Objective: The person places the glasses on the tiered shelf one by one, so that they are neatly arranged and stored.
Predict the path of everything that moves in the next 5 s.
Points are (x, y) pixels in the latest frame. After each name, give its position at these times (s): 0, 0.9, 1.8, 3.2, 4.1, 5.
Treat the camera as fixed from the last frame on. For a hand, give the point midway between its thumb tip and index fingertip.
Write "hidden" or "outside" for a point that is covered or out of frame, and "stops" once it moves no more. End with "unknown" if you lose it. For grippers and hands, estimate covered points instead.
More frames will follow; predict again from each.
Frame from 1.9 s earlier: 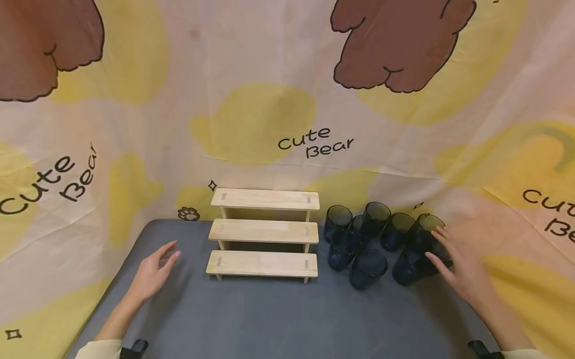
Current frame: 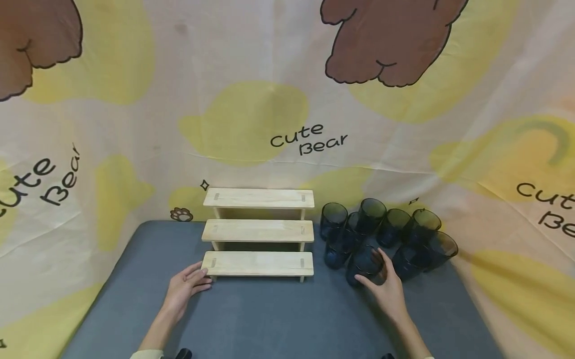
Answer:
dark blue translucent glass: (365, 266) (364, 267) (365, 270) (382, 248) (366, 221) (309, 213)
right hand: (364, 261) (365, 264) (364, 266) (385, 243) (368, 214) (311, 206)

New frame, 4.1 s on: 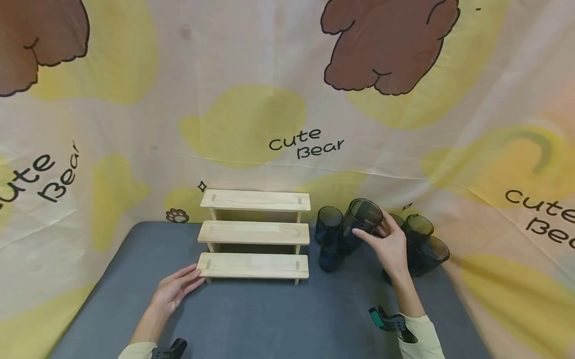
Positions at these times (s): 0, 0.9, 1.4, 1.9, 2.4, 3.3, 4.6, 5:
dark blue translucent glass: (361, 223) (306, 215) (287, 218) (270, 214) (255, 197) (219, 180) stops
right hand: (363, 217) (307, 208) (289, 211) (269, 207) (253, 189) (217, 170) (240, 188) (257, 203)

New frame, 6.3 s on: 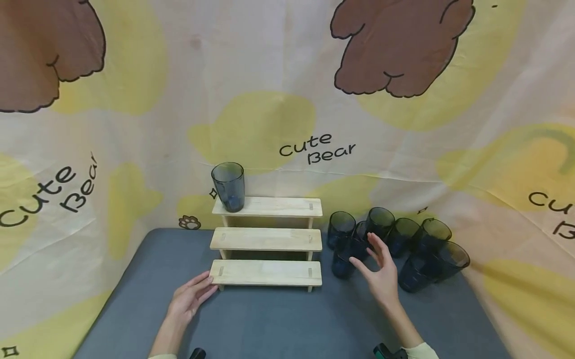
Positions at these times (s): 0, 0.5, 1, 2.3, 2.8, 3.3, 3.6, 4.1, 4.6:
dark blue translucent glass: (347, 258) (347, 258) (347, 257) (349, 269) (347, 258) (333, 244) (335, 239) (326, 219) (306, 204)
right hand: (358, 246) (353, 257) (348, 259) (348, 269) (347, 258) (332, 245) (335, 239) (325, 220) (307, 205)

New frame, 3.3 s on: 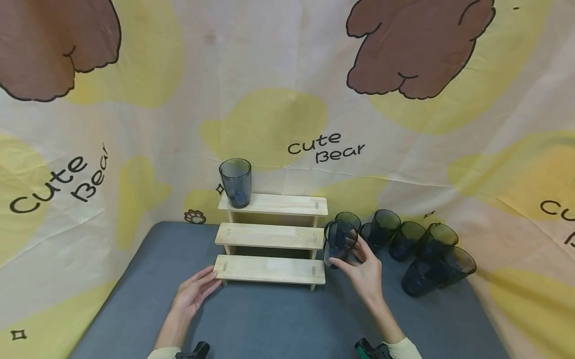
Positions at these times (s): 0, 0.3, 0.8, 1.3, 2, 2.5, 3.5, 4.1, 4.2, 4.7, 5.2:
dark blue translucent glass: (340, 244) (342, 239) (333, 219) (314, 203) (290, 186) (278, 184) stops
right hand: (338, 245) (341, 240) (332, 220) (314, 205) (289, 184) (278, 181) (290, 192) (316, 211) (321, 214) (357, 225) (407, 237)

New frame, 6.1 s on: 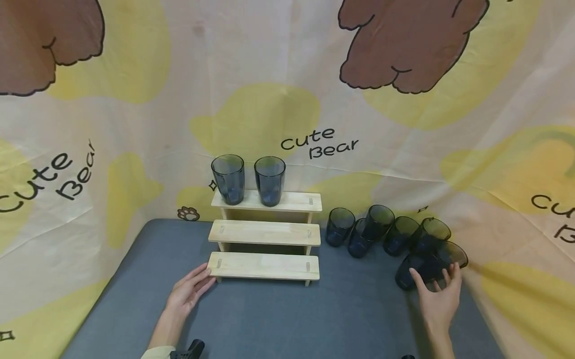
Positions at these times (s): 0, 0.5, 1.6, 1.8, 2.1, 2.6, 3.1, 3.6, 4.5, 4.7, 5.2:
dark blue translucent glass: (416, 270) (417, 271) (413, 268) (416, 265) (410, 249) (397, 229) (370, 214) (346, 201) (310, 183) stops
right hand: (434, 266) (420, 270) (414, 268) (415, 262) (413, 249) (396, 227) (370, 213) (345, 199) (307, 181) stops

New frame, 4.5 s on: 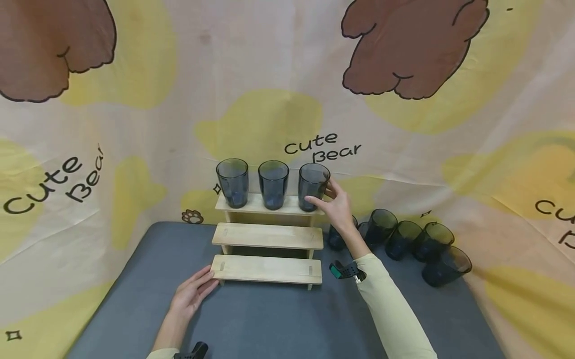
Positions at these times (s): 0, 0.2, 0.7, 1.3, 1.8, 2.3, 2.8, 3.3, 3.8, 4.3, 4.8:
dark blue translucent glass: (447, 266) (447, 266) (447, 266) (447, 266) (447, 266) (447, 266) (447, 266) (445, 264) (444, 264) (441, 274) (435, 276)
right hand: (310, 184) (311, 184) (313, 185) (342, 198) (370, 216) (417, 232) (454, 251) (454, 263) (448, 265) (444, 275) (437, 280)

